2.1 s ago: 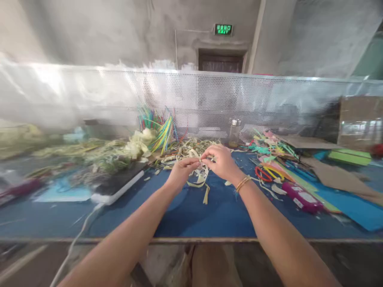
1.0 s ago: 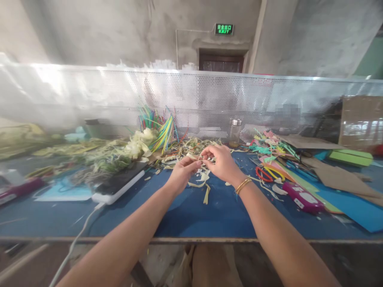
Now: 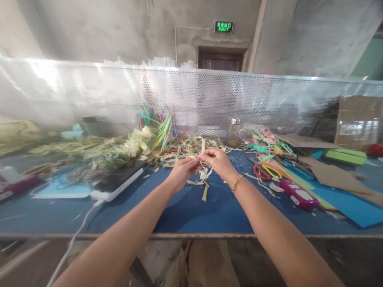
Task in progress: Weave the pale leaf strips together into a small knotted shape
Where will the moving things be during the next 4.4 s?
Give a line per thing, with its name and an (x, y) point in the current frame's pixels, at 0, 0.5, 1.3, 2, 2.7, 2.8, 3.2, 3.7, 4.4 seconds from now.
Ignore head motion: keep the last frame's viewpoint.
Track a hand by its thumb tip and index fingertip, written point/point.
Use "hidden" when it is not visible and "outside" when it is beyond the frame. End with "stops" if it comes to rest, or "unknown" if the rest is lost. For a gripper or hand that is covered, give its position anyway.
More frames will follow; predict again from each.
left hand: (200, 160)/(200, 163) (202, 164)/(200, 165) (197, 158)/(195, 156) (197, 157)/(196, 160) (199, 160)/(196, 157) (199, 160)/(196, 157) (198, 158)/(197, 158) (196, 156)/(194, 157) (198, 157)/(199, 157)
right hand: (200, 156)/(201, 159) (201, 154)/(202, 159) (197, 161)/(201, 163) (194, 163)/(198, 167) (206, 151)/(205, 154) (203, 155)/(201, 155) (201, 157)/(202, 159) (200, 159)/(201, 155) (201, 158)/(200, 159)

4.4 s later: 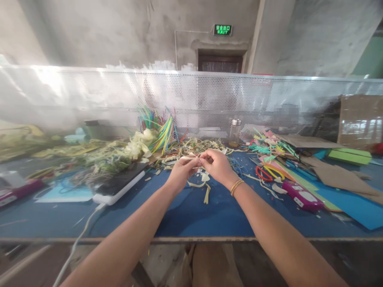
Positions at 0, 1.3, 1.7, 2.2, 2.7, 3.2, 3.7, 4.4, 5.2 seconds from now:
left hand: (199, 159)/(200, 159) (196, 158)/(194, 159) (197, 158)/(196, 160) (198, 161)/(199, 162) (195, 157)/(194, 161) (196, 158)/(196, 163) (199, 161)/(199, 161) (196, 158)/(194, 165) (200, 161)/(198, 163)

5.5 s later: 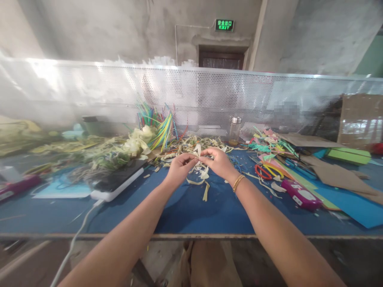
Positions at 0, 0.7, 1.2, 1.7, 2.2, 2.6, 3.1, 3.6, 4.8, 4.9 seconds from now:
left hand: (199, 160)/(199, 162) (201, 163)/(199, 167) (197, 159)/(197, 159) (196, 157)/(196, 159) (196, 158)/(196, 163) (192, 155)/(191, 159) (196, 159)/(194, 163) (197, 159)/(196, 163) (200, 166)/(203, 161) (199, 165)/(201, 158)

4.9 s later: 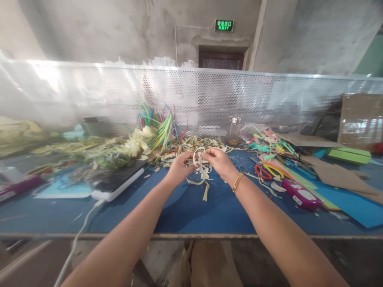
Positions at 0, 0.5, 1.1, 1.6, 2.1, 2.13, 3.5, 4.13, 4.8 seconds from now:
pale woven leaf strips: (199, 157) (196, 154) (196, 153) (193, 155) (196, 156) (196, 156) (202, 162) (209, 168) (200, 156)
left hand: (199, 165)/(201, 158) (194, 157)/(196, 155) (195, 156)/(196, 156) (190, 152)/(188, 153) (194, 155)/(191, 157) (194, 155)/(191, 157) (202, 163)/(201, 163) (209, 178)/(210, 177) (198, 158)/(198, 158)
right hand: (201, 153)/(204, 157) (198, 154)/(201, 158) (197, 155)/(199, 159) (205, 152)/(200, 153) (203, 150)/(204, 154) (203, 150)/(203, 154) (200, 156)/(202, 158) (211, 146)/(213, 149) (208, 150)/(208, 151)

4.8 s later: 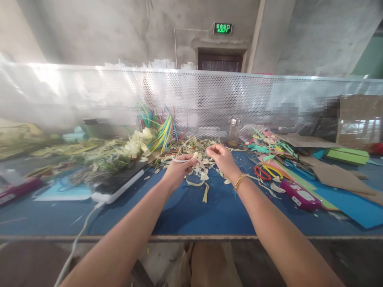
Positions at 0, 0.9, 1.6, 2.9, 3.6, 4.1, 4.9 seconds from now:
pale woven leaf strips: (199, 158) (188, 162) (188, 157) (199, 163) (193, 159) stops
left hand: (198, 160)/(197, 159) (195, 159)/(194, 158) (193, 156)/(192, 159) (201, 165)/(201, 166) (196, 159)/(197, 160) stops
right hand: (207, 152)/(207, 152) (190, 168)/(187, 167) (198, 158)/(196, 152) (201, 155)/(205, 158) (207, 149)/(210, 158) (192, 165)/(195, 172) (200, 160)/(200, 161)

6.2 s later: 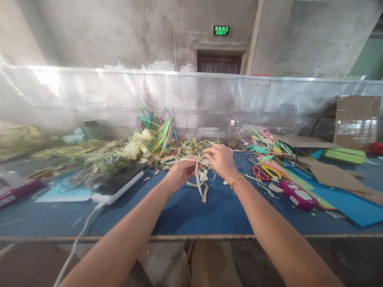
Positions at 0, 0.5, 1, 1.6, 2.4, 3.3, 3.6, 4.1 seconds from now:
right hand: (206, 155)/(204, 154) (201, 159)/(203, 161) (203, 155)/(203, 157) (205, 154)/(204, 156) (199, 159)/(202, 162) (198, 162)/(201, 164) (200, 161)/(203, 164) (204, 158)/(206, 161)

